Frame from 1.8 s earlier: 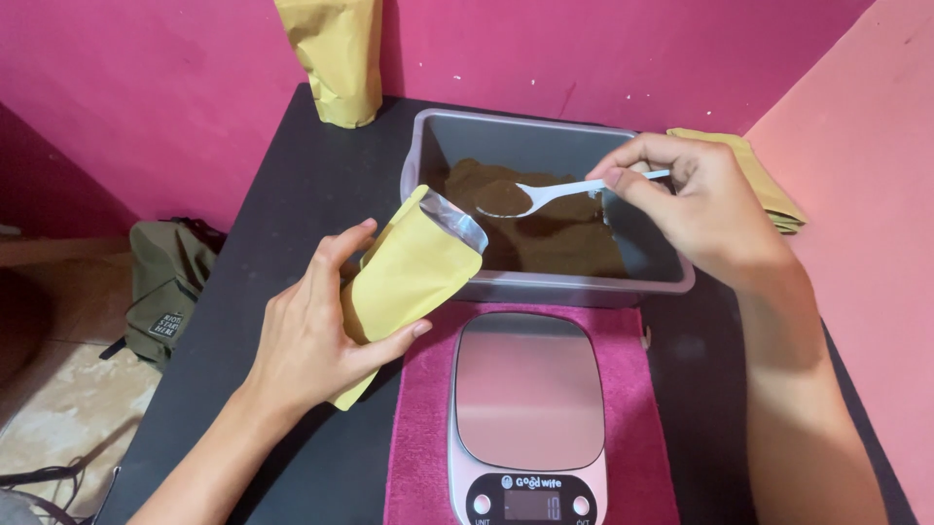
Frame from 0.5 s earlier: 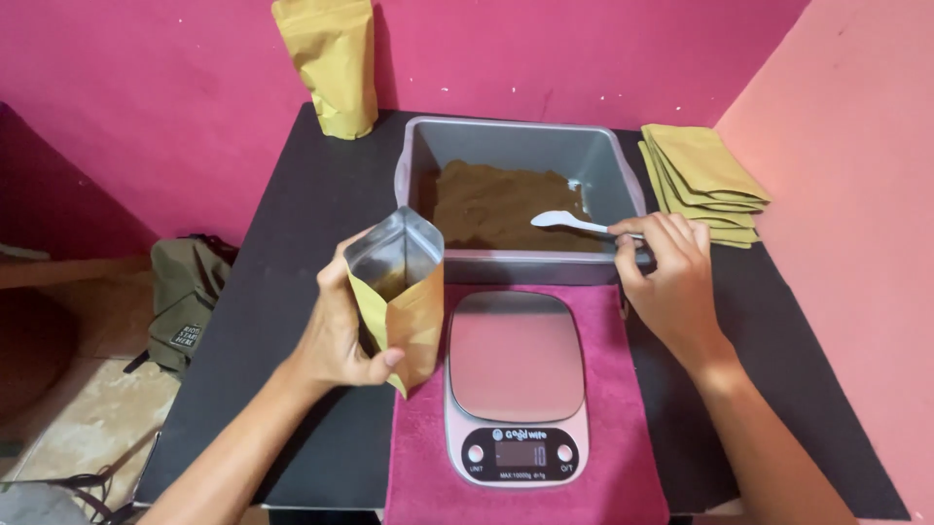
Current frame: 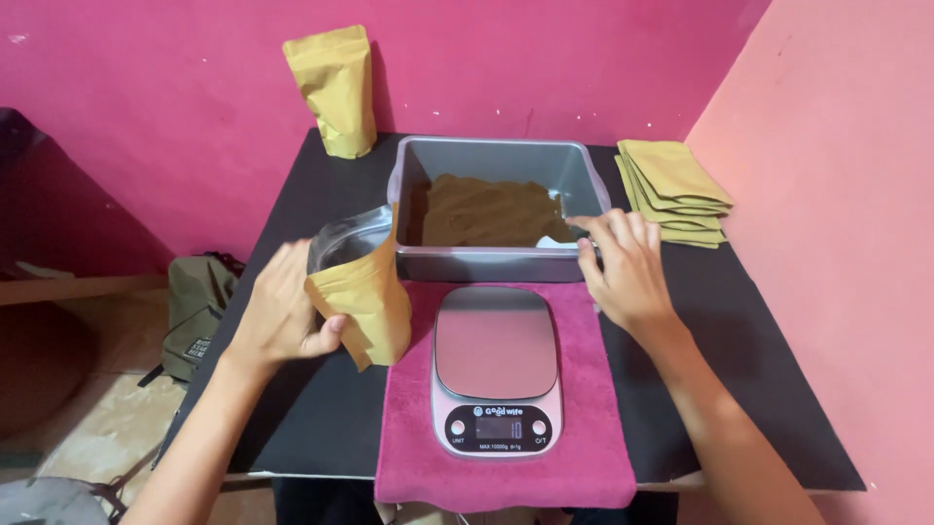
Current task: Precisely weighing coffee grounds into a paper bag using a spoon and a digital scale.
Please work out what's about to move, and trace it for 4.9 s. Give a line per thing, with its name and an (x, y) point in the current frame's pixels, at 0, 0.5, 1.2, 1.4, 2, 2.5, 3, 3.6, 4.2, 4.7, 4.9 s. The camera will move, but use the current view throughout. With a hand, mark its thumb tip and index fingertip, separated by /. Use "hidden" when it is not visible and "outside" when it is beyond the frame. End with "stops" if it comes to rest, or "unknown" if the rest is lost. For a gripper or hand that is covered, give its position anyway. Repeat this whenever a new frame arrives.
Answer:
open yellow paper pouch: (363, 292) (394, 279) (351, 280) (336, 291) (326, 293) stops
left hand: (341, 326)/(338, 248) (350, 305)/(346, 307) (305, 310)/(307, 315) (310, 337)/(304, 322) (314, 348)/(309, 338) (313, 349)/(310, 344) (316, 347)/(313, 346) (317, 347)/(312, 348) (318, 349)/(309, 342) (310, 354)/(306, 343) (306, 347)/(301, 332)
right hand: (583, 243)/(570, 227) (494, 297)/(484, 259) (394, 269)/(397, 269) (389, 284)/(386, 275) (422, 299)/(412, 297) (435, 286)/(431, 292) (439, 283)/(437, 290) (439, 285)/(435, 289) (439, 285)/(437, 289) (430, 288)/(422, 287) (423, 289)/(408, 254)

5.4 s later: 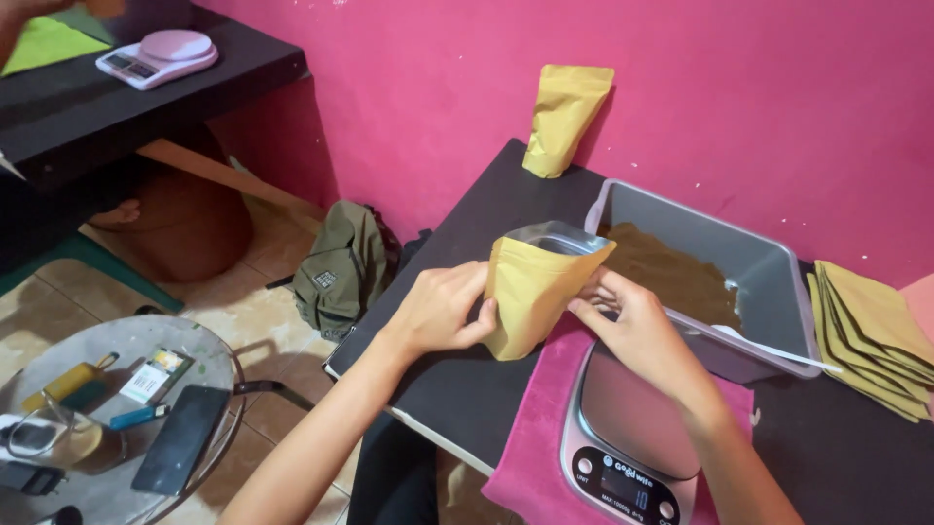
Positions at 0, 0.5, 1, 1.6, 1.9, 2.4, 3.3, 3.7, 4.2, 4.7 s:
open yellow paper pouch: (537, 289) (544, 261) (531, 270) (543, 259) (543, 262) (568, 248) (699, 330) stops
left hand: (496, 303)/(488, 296) (488, 286)/(485, 282) (484, 287)/(476, 282) (484, 289)/(473, 290) (486, 292)/(474, 294) (508, 285)/(499, 288) (617, 339)/(627, 335) (617, 340)/(630, 334) (615, 342)/(625, 335) (600, 313)/(607, 306)
right hand: (566, 297)/(562, 288) (559, 284)/(567, 282) (561, 284)/(566, 280) (560, 283)/(569, 284) (565, 284)/(569, 287) (594, 277)/(599, 275) (721, 366)/(730, 362) (720, 367)/(730, 361) (724, 369)/(732, 356) (771, 378)/(766, 364)

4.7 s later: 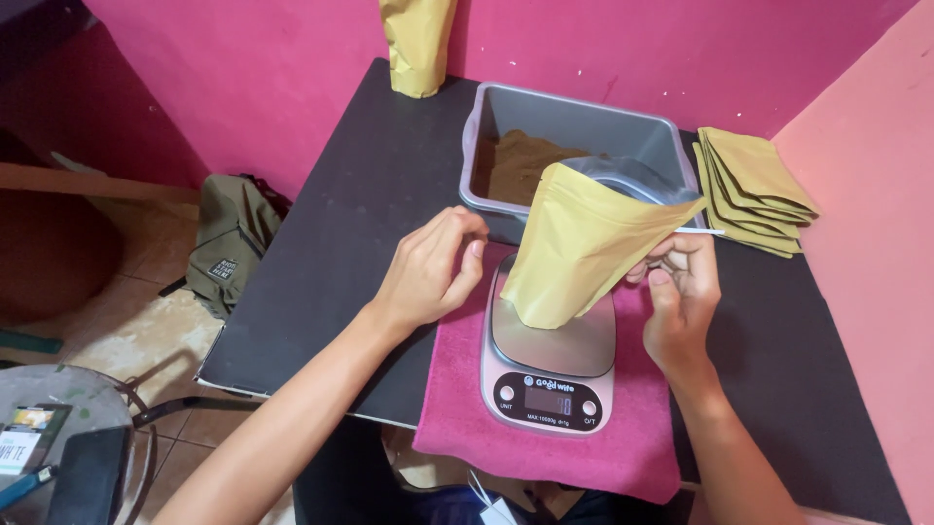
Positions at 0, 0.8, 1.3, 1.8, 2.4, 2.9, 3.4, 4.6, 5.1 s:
left hand: (479, 244)/(488, 233) (481, 240)/(488, 239) (482, 241)/(489, 240) (483, 240)/(490, 238) (482, 241)/(489, 238) (483, 240)/(490, 237) (486, 243)/(491, 242) (514, 326)/(506, 325) unknown

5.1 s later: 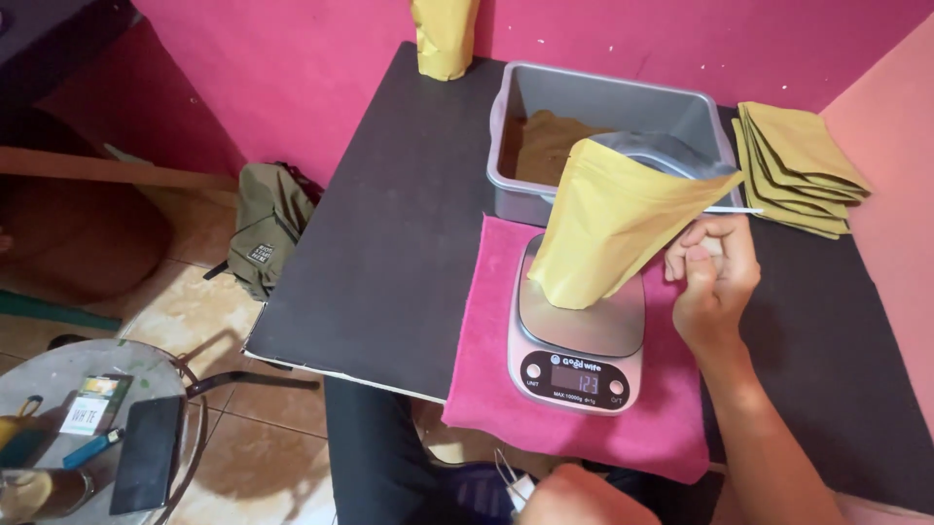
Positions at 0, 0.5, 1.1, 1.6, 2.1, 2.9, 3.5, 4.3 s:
right hand: (697, 239)/(685, 241) (693, 243)/(683, 244) (689, 243)/(679, 243) (685, 242)/(676, 242) (687, 245)/(680, 249) (683, 249)/(672, 253) (671, 251)/(661, 255) (662, 253)/(655, 258)

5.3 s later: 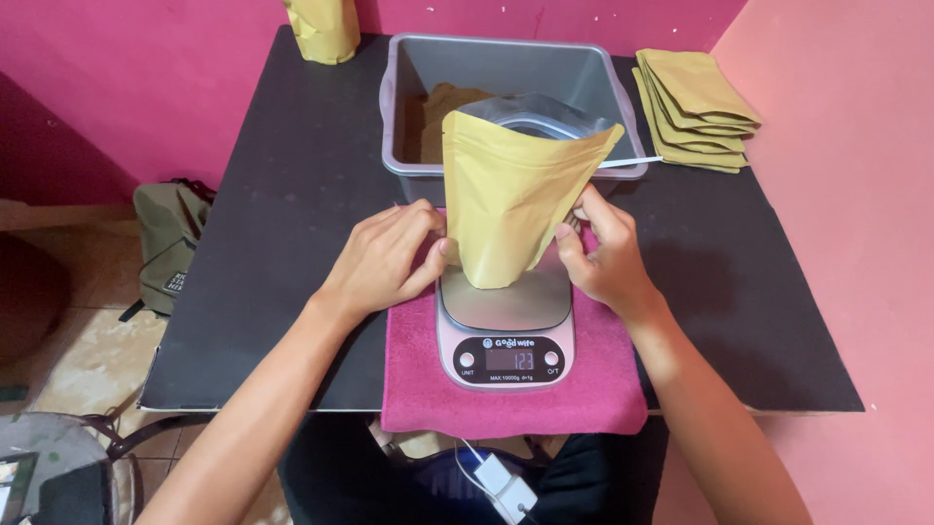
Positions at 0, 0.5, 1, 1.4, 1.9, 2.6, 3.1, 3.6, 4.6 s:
open yellow paper pouch: (515, 194) (474, 170) (349, 177) (369, 161) (390, 174) (363, 153) (367, 154) (361, 150) (358, 147)
white plastic spoon: (614, 163) (614, 163) (614, 163) (614, 163) (600, 160) (602, 123) (515, 100) (490, 120) (511, 86)
left hand: (447, 243)/(441, 238) (393, 226)/(389, 231) (283, 196)/(279, 197) (369, 248)/(310, 172) (381, 249)/(332, 136) (372, 251)/(323, 160) (379, 260)/(327, 160) (376, 253)/(320, 157) (373, 249)/(314, 146)
right hand: (558, 224)/(562, 222) (516, 187)/(517, 190) (382, 186)/(389, 214) (439, 182)/(438, 185) (617, 158)/(609, 149) (640, 121)/(644, 144) (541, 103)/(541, 109) (510, 114)/(507, 127) (536, 72)/(532, 93)

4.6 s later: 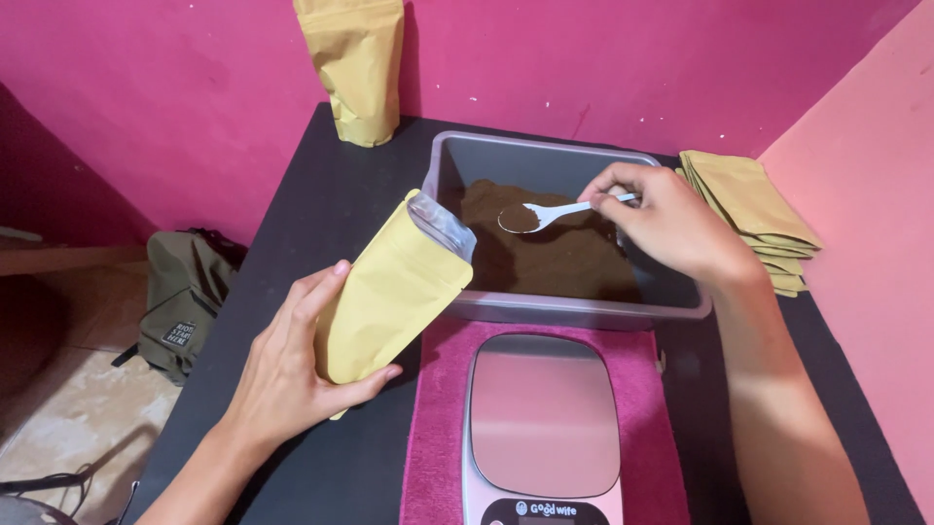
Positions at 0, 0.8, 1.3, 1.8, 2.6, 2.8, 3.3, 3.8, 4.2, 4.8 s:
white plastic spoon: (565, 210) (565, 174) (460, 232) (601, 225) (580, 232) (590, 218) (594, 219) (568, 242) (587, 229) (597, 219)
right hand: (592, 196)/(584, 215) (608, 155)/(594, 174) (475, 235)/(469, 238) (640, 224)/(628, 228) (591, 229)/(587, 232) (616, 217)/(608, 220) (621, 210)/(617, 227) (596, 241)/(587, 244) (612, 218)/(609, 230) (625, 209)/(621, 223)

